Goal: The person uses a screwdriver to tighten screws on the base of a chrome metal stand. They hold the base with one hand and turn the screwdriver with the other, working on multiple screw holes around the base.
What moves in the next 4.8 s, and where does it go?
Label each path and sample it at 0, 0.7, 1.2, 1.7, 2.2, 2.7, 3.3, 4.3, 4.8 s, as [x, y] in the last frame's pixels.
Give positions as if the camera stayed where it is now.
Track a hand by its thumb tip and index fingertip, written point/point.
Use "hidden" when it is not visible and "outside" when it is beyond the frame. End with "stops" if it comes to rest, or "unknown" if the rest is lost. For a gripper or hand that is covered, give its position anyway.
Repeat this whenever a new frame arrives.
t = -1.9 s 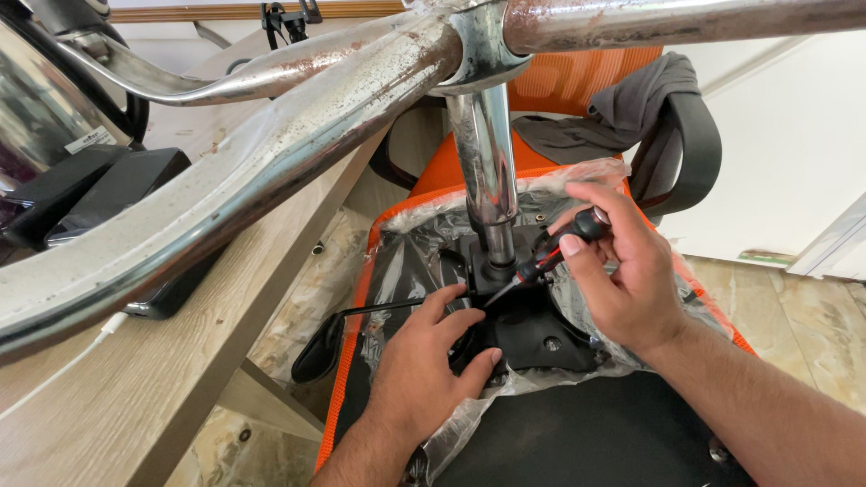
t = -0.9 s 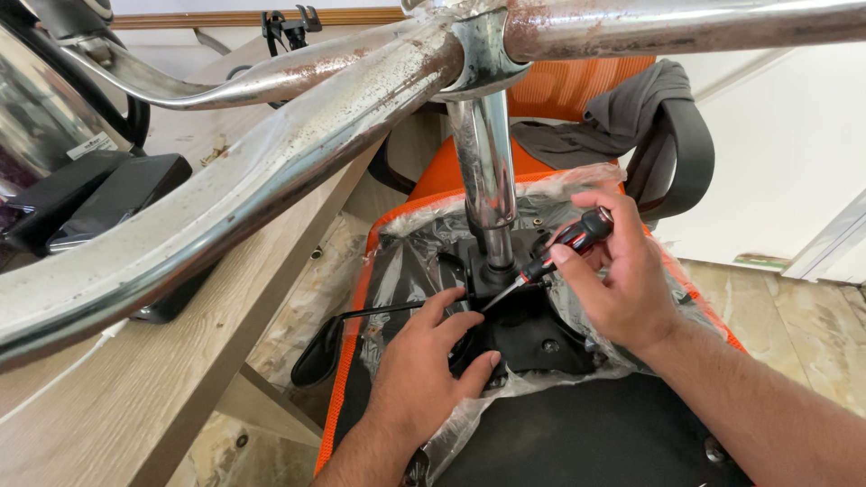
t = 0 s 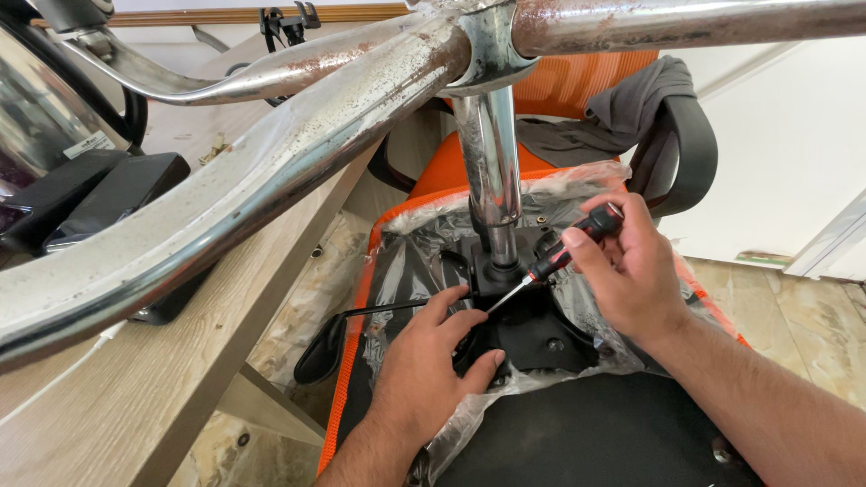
black and red screwdriver: [555, 258] [557, 260] [555, 256] [556, 256] [559, 260] [544, 270] [551, 265] [516, 250] [538, 260]
left hand: [496, 359]/[482, 310] [498, 359]/[484, 308] [497, 359]/[483, 309] [496, 357]/[482, 311] [496, 357]/[481, 310] [481, 338]/[452, 280] [474, 314]/[457, 302] [467, 317]/[454, 309] [475, 318]/[460, 306]
right hand: [571, 236]/[584, 216] [574, 242]/[581, 227] [586, 238]/[589, 193] [577, 230]/[587, 210] [572, 232]/[591, 233] [562, 235]/[563, 224] [573, 221]/[572, 222] [528, 185]/[527, 186] [552, 192]/[550, 194]

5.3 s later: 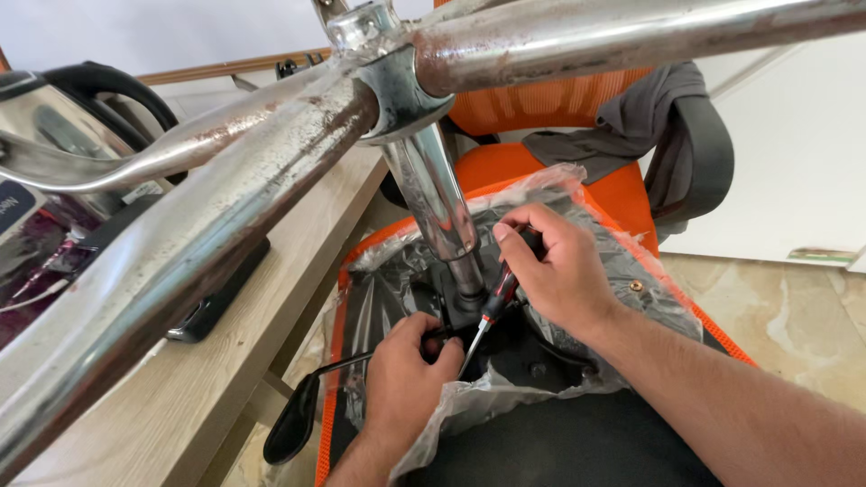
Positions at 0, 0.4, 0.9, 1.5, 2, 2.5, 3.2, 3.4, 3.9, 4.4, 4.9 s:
left hand: [454, 346]/[438, 337] [451, 340]/[434, 330] [469, 345]/[437, 327] [467, 352]/[434, 329] [469, 348]/[435, 326] [457, 351]/[445, 347] [457, 356]/[452, 349] [457, 358]/[451, 351] [457, 353]/[450, 352] [457, 357]/[445, 344] [453, 353]/[428, 315]
right hand: [499, 236]/[499, 236] [492, 226]/[494, 229] [500, 225]/[501, 223] [489, 265]/[501, 249] [495, 273]/[502, 257] [502, 246]/[518, 217] [499, 245]/[499, 231] [499, 239]/[501, 223] [503, 245]/[502, 220] [496, 257]/[514, 229] [493, 256]/[496, 212]

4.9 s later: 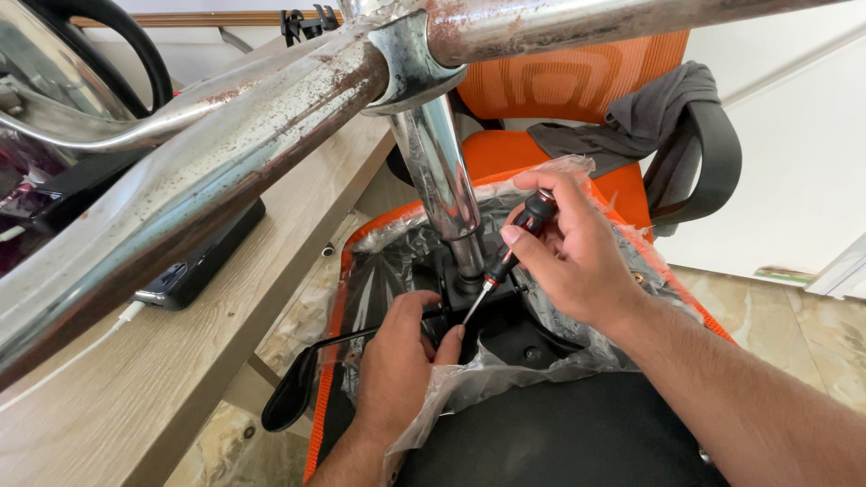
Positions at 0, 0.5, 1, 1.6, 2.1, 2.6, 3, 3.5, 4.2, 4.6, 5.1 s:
right hand: [511, 234]/[517, 189] [508, 233]/[525, 204] [514, 228]/[524, 190] [516, 228]/[517, 190] [513, 226]/[524, 201] [518, 225]/[516, 189] [523, 224]/[518, 196] [517, 228]/[530, 212] [522, 225]/[519, 197] [521, 227]/[515, 189] [517, 223]/[520, 203]

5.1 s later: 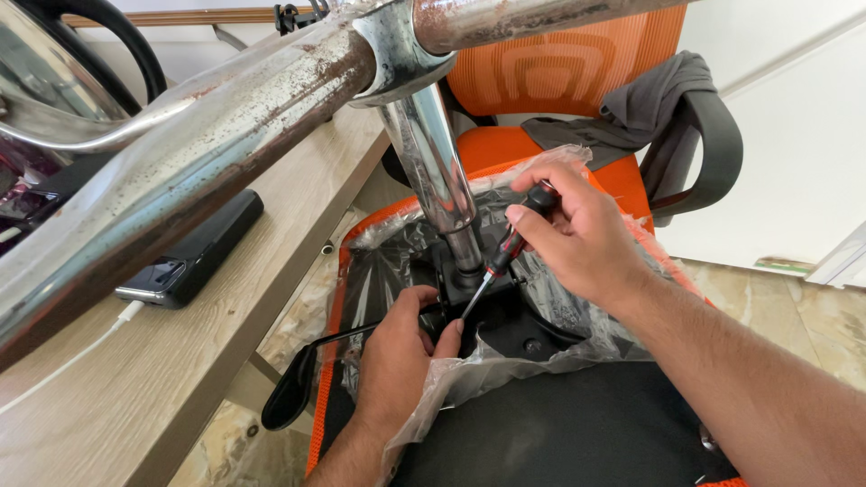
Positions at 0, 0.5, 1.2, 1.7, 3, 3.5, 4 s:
left hand: [458, 330]/[432, 295] [461, 328]/[434, 294] [461, 332]/[434, 290] [463, 331]/[443, 282] stops

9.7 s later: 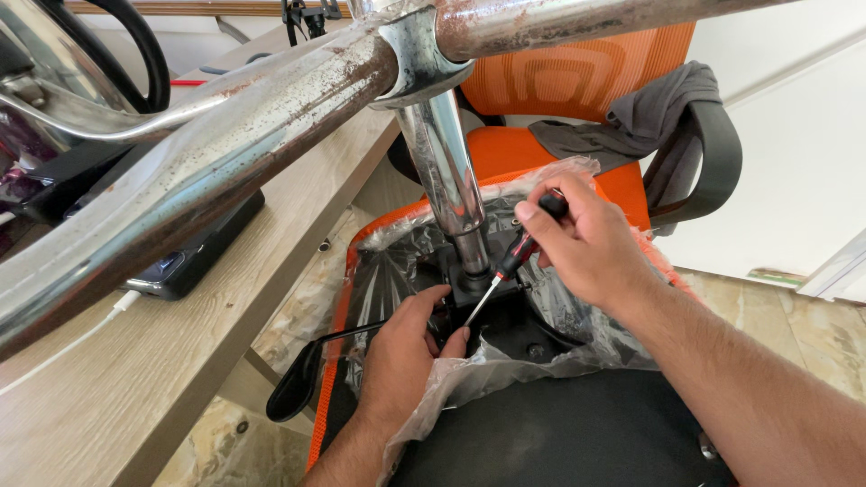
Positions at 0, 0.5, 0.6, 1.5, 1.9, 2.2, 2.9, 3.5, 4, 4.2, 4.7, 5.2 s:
right hand: [523, 212]/[532, 209] [527, 228]/[524, 205] [524, 227]/[523, 204] [525, 224]/[520, 189] [516, 223]/[534, 213] [520, 223]/[528, 201] [527, 215]/[524, 193] [519, 220]/[524, 196] [523, 220]/[520, 187] [516, 223]/[516, 195] [519, 221]/[526, 191] [527, 224]/[525, 197]

